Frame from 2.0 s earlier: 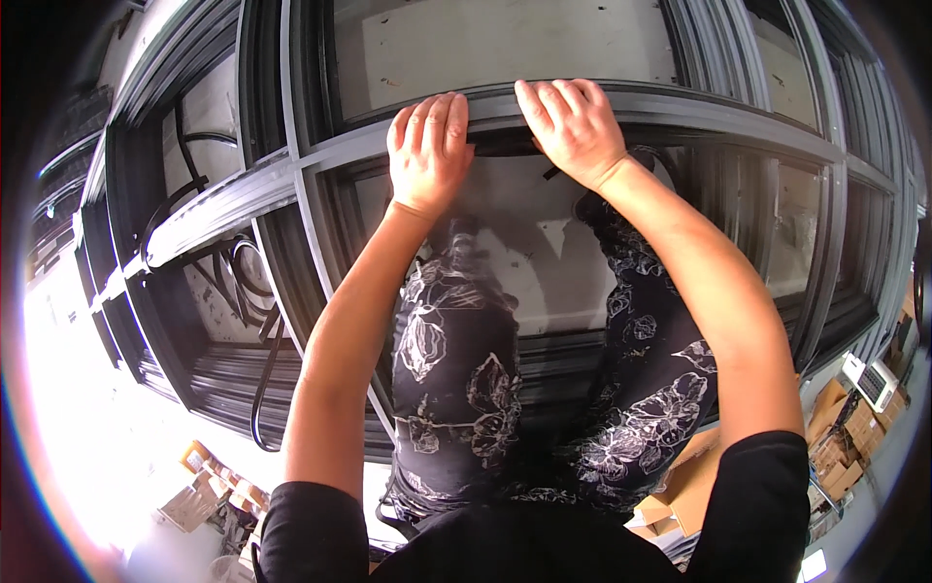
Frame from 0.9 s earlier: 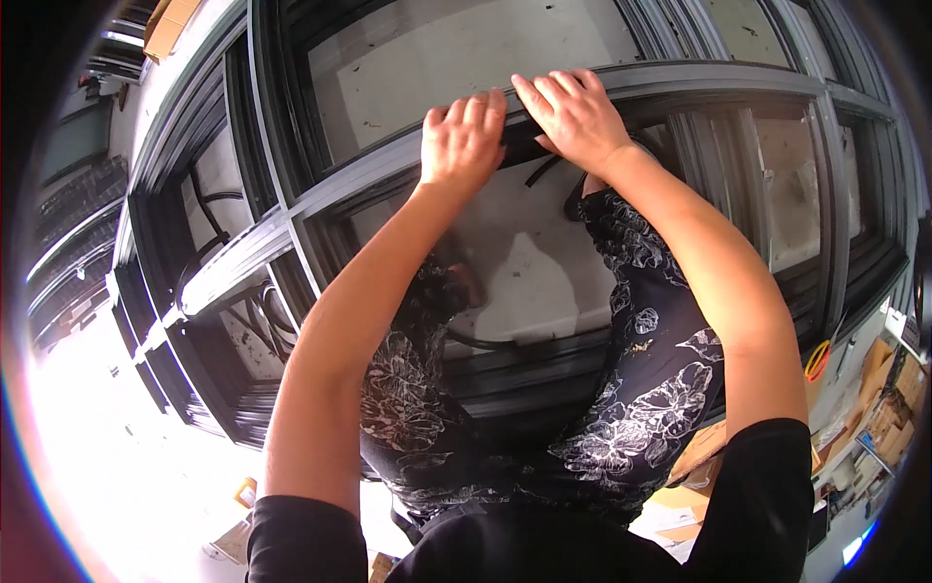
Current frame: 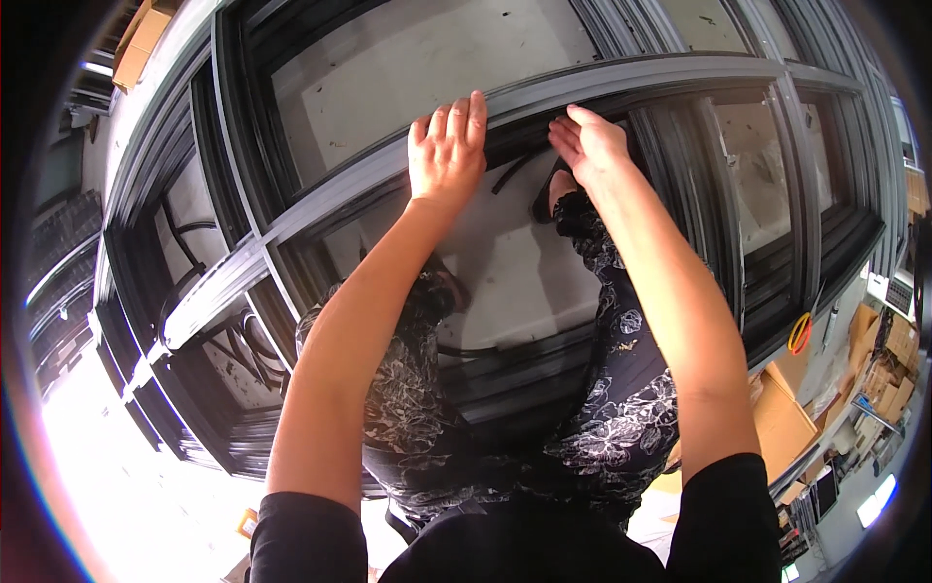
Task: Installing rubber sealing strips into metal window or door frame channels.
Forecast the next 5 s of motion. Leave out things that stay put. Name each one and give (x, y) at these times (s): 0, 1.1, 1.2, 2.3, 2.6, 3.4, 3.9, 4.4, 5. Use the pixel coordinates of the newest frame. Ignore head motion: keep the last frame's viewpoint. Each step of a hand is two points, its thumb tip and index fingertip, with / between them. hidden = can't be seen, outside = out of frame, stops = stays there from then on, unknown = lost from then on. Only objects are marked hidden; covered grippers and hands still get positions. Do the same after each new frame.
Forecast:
black rubber sealing strip: (524, 137) (528, 135) (527, 135) (524, 140) (522, 139) (512, 144) (506, 143) (494, 147) (526, 135)
left hand: (473, 148)/(477, 91) (476, 142)/(478, 95) (475, 141)/(478, 95) (483, 152)/(479, 97) (482, 150)/(477, 98) (469, 154)/(478, 90) (469, 145)/(474, 96) (448, 154)/(449, 102) (502, 131)/(512, 84)
right hand: (568, 103)/(566, 114) (573, 99)/(570, 114) (573, 99)/(571, 116) (558, 116)/(563, 127) (559, 115)/(566, 121) (546, 113)/(549, 120) (528, 117)/(530, 121) (521, 119)/(523, 126) (525, 116)/(527, 128)

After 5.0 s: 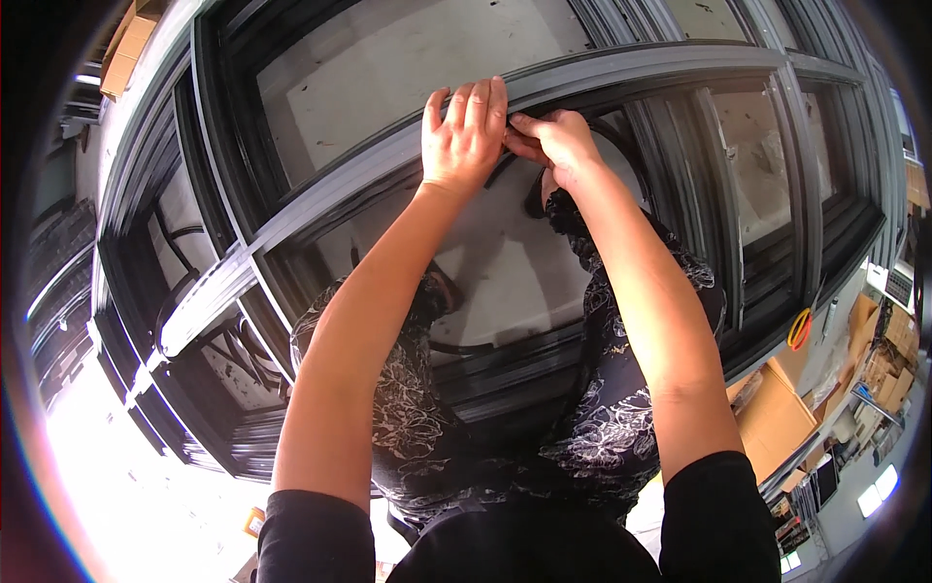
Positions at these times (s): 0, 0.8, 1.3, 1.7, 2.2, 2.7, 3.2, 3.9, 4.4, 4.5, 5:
black rubber sealing strip: (513, 131) (521, 132) (524, 131) (521, 131) (598, 101) (599, 104) (606, 101) (594, 105) (586, 102) (585, 103) (555, 126)
left hand: (488, 128)/(496, 79) (505, 123)/(495, 84) (490, 133)/(478, 88) (488, 133)/(471, 94) (575, 101)/(592, 53) (585, 88)/(604, 52) (579, 88)/(603, 51) (599, 90)/(589, 60) (587, 97)/(572, 69) (588, 96)/(570, 68) (520, 125)/(510, 76)
right hand: (512, 111)/(514, 124) (532, 95)/(525, 66) (566, 104)/(561, 63) (558, 103)/(570, 67) (638, 81)/(621, 44) (628, 78)/(618, 48) (647, 71)/(638, 42) (618, 82)/(632, 48) (622, 89)/(627, 48) (620, 89)/(627, 50) (631, 120)/(638, 100)

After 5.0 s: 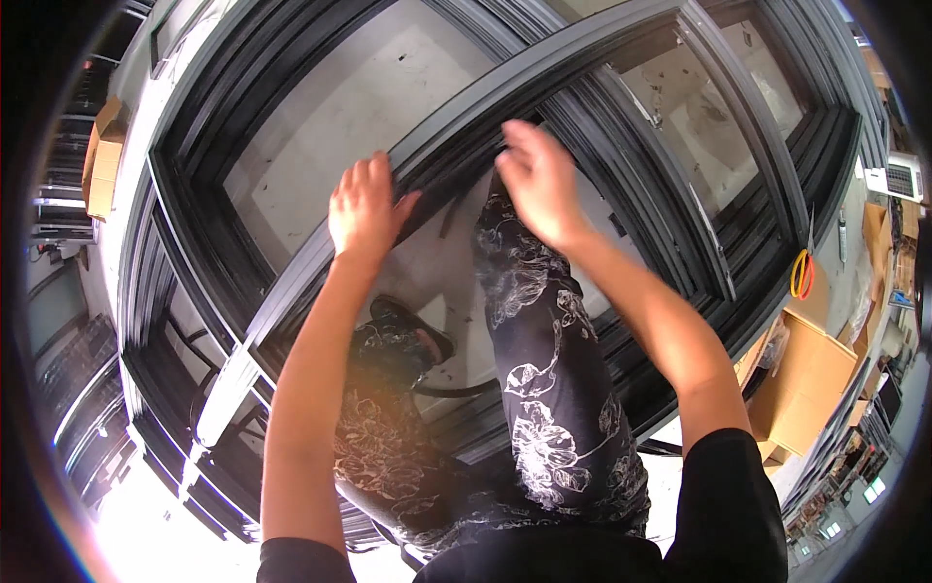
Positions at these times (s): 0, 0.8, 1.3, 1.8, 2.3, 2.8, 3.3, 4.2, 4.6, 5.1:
scissors with yellow and orange handles: (804, 268) (804, 268) (804, 268) (804, 268) (804, 268) (804, 268) (804, 268) (695, 228) (491, 206) (473, 200)
black rubber sealing strip: (454, 175) (444, 182) (414, 212) (432, 200) (419, 210) (408, 211) (417, 207) (417, 207) hidden hidden
left hand: (411, 193)/(383, 155) (371, 223)/(342, 201) (385, 219)/(357, 171) (392, 204)/(371, 162) (377, 217)/(358, 173) (348, 256)/(323, 212) (310, 275)/(294, 240) (314, 428)/(286, 423) (359, 451)/(348, 443) (368, 457)/(368, 456)
right hand: (503, 148)/(507, 123) (477, 145)/(477, 139) (424, 201)/(419, 204) (402, 180)/(380, 157) (402, 180)/(381, 155) (479, 181)/(463, 153) (754, 279)/(762, 260) (715, 240)/(709, 206) (506, 191)/(498, 185) (468, 178)/(477, 172)

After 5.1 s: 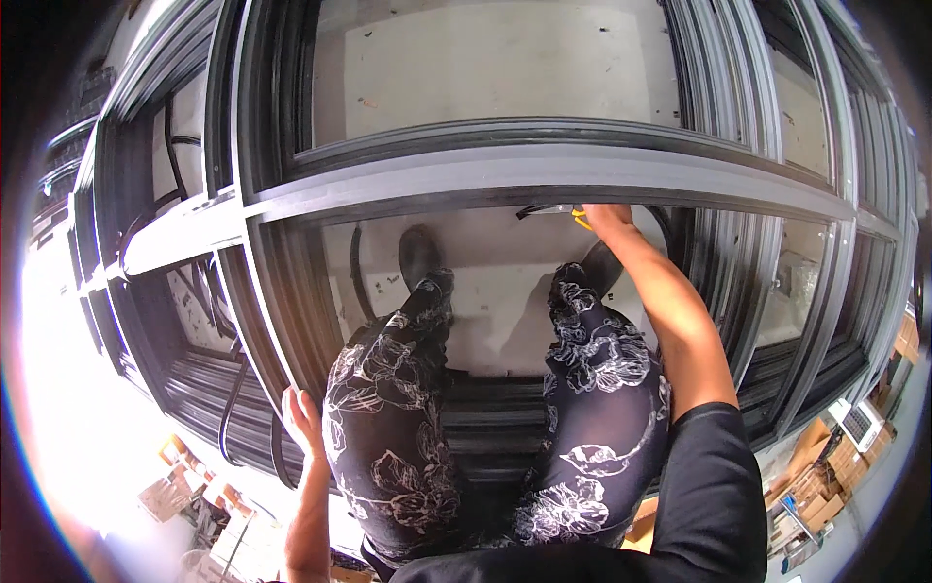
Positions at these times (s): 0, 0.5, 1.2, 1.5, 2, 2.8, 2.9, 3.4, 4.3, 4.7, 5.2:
scissors with yellow and orange handles: (575, 213) (567, 224) (532, 271) (557, 272) (482, 161) (383, 46) (394, 43) (382, 11) outside (408, 10) (364, 26)
long black rubber sealing strip: (357, 270) (357, 270) (438, 281) (446, 366) (417, 366) (432, 169) (437, 156) (436, 66) (440, 55) (427, 86) (426, 119)
small stool with yellow seat: hidden hidden hidden hidden hidden hidden hidden (505, 421) (538, 510) (576, 555) (654, 458)
left hand: (301, 392)/(299, 388) (308, 405)/(298, 397) (301, 429)/(300, 426) (291, 422)/(293, 411) (392, 504)/(399, 501) (381, 489)/(395, 497) (377, 488)/(387, 489) (504, 443)/(505, 447) (508, 552)/(498, 551) outside (593, 528)/(582, 518)
right hand: (579, 186)/(585, 184) (566, 190)/(568, 175) (550, 259)/(529, 245) (571, 261)/(539, 240) (485, 176)/(472, 124) (387, 55)/(398, 35) (392, 52)/(404, 35) (380, 16)/(392, 20) (398, 1)/(404, 6) (399, 21)/(410, 21) (361, 32)/(371, 35)

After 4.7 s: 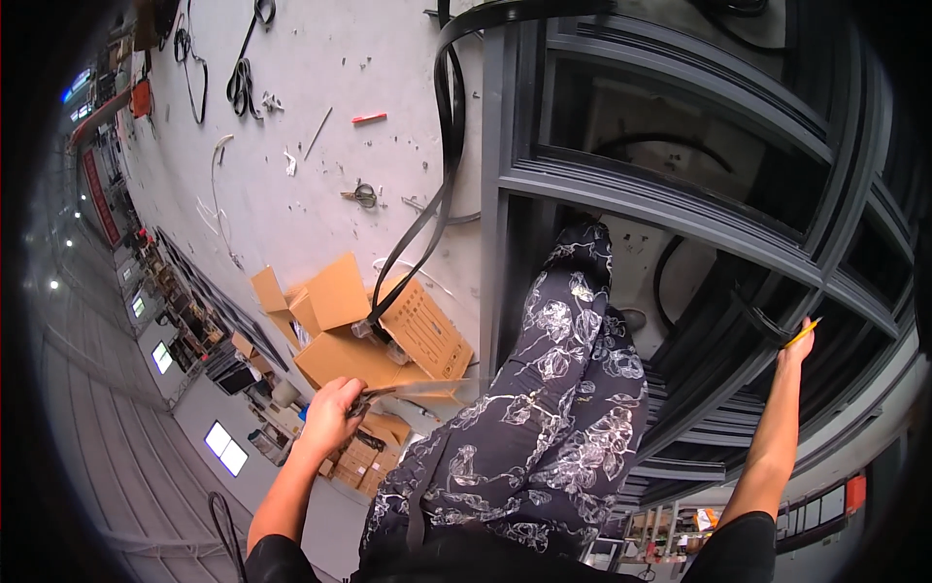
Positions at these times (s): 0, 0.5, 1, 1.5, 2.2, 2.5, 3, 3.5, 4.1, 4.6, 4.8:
scissors with yellow and orange handles: (802, 334) (805, 351) (810, 333) (793, 372) (743, 442) (658, 499) (606, 499) (592, 507) (584, 507) (581, 498) (576, 495)
long black rubber sealing strip: (763, 321) (746, 343) (744, 308) (768, 354) (689, 385) (615, 472) (604, 516) (614, 502) (608, 498) (601, 499) (601, 494)
small stool with yellow seat: (415, 391) (479, 385) (525, 371) (550, 395) stops
left hand: (364, 410)/(362, 393) (413, 366)/(416, 351) (433, 329)/(438, 314) (554, 264)/(563, 242) (632, 367)/(622, 358) (600, 484)/(600, 462) (593, 526)/(610, 506) (605, 517)/(611, 494) (601, 508)/(613, 492) (596, 514)/(601, 493) (595, 508)/(601, 486)
right hand: (805, 316)/(802, 312) (808, 338)/(807, 325) (808, 317)/(805, 318) (777, 347)/(802, 341) (728, 413)/(758, 407) (627, 483)/(668, 472) (589, 495)/(610, 478) (563, 504)/(601, 481) (558, 505)/(602, 481) (562, 488)/(585, 487) (559, 485)/(581, 484)

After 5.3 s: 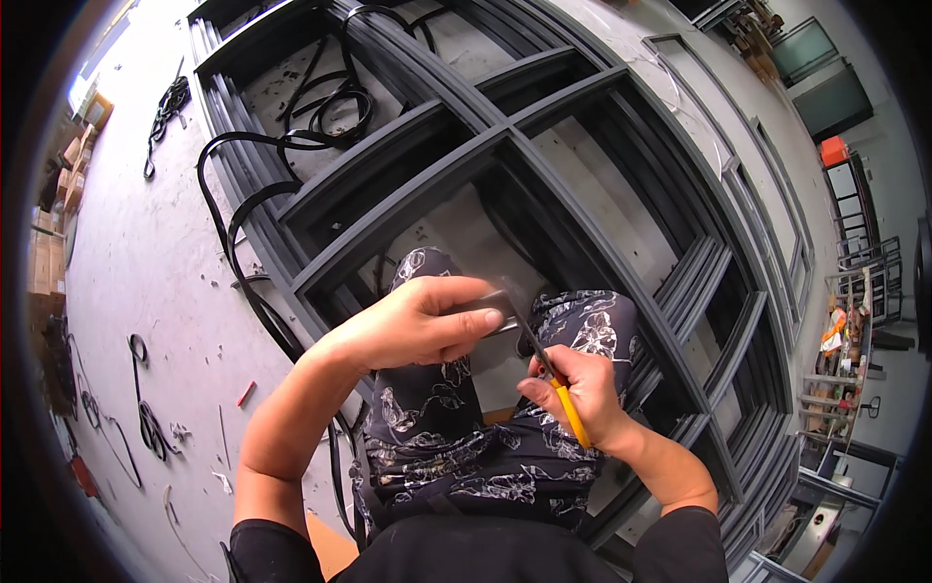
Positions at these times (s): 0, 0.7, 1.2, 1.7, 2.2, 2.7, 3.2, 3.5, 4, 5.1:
scissors with yellow and orange handles: (555, 380) (549, 260) (524, 116) (512, 118) (526, 119) stops
long black rubber sealing strip: (489, 309) (180, 242) (397, 147) (447, 159) (454, 184) (434, 210) (431, 219) (431, 225) (432, 221) (451, 213)
left hand: (499, 312)/(496, 325) (139, 88)/(182, 39) (390, 154)/(396, 139) (451, 161)/(454, 163) (471, 158)/(467, 150) (475, 161)/(465, 136) (474, 159)/(453, 141) (472, 157)/(451, 140) (480, 160)/(458, 150) (488, 160)/(469, 151)
right hand: (516, 384)/(537, 372) (522, 263)/(536, 263) (525, 129)/(534, 121) (520, 123)/(520, 122) (441, 198)/(434, 195) (432, 199)/(419, 197) (436, 196)/(426, 202) (443, 194)/(432, 201) (450, 187)/(444, 192) (467, 176)/(457, 179)

